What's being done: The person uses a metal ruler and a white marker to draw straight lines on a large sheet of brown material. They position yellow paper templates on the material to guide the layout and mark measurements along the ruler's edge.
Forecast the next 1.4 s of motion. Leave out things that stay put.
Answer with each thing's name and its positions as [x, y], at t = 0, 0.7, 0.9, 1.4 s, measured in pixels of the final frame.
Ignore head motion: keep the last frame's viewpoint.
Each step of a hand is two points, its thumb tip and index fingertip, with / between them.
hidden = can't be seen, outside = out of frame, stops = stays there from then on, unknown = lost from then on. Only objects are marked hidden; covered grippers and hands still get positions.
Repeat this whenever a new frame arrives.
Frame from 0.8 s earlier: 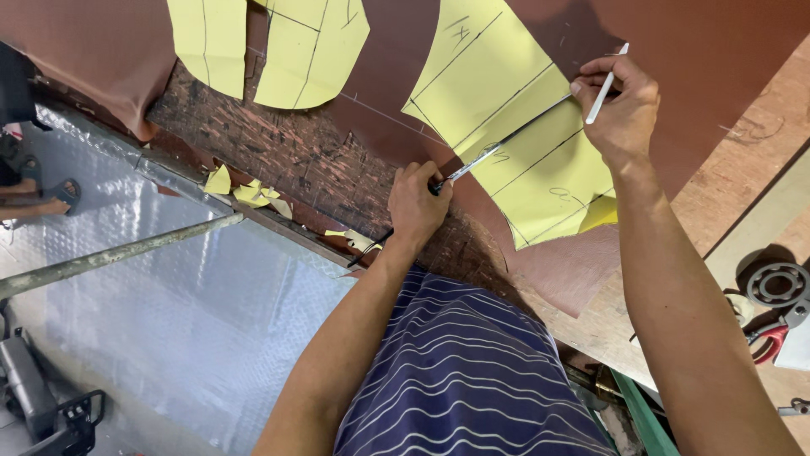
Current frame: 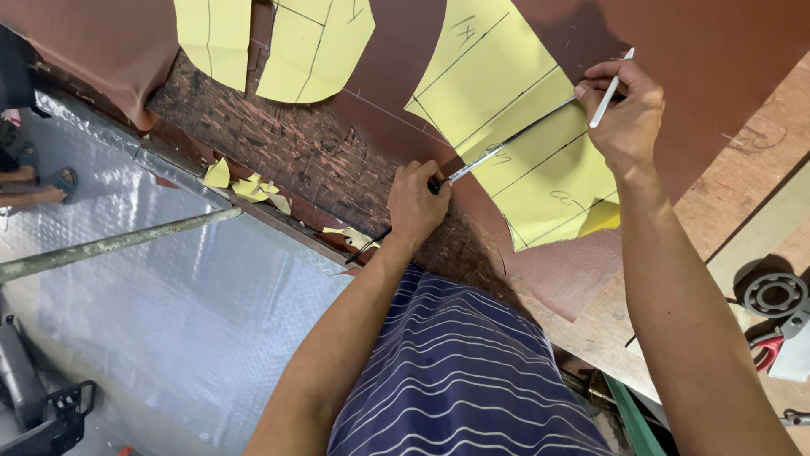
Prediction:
white marker: [611, 87] [610, 86] [626, 96] [546, 188]
right hand: [581, 88]/[589, 77] [578, 85]/[586, 74] [599, 81]/[603, 76] [527, 179]/[525, 165]

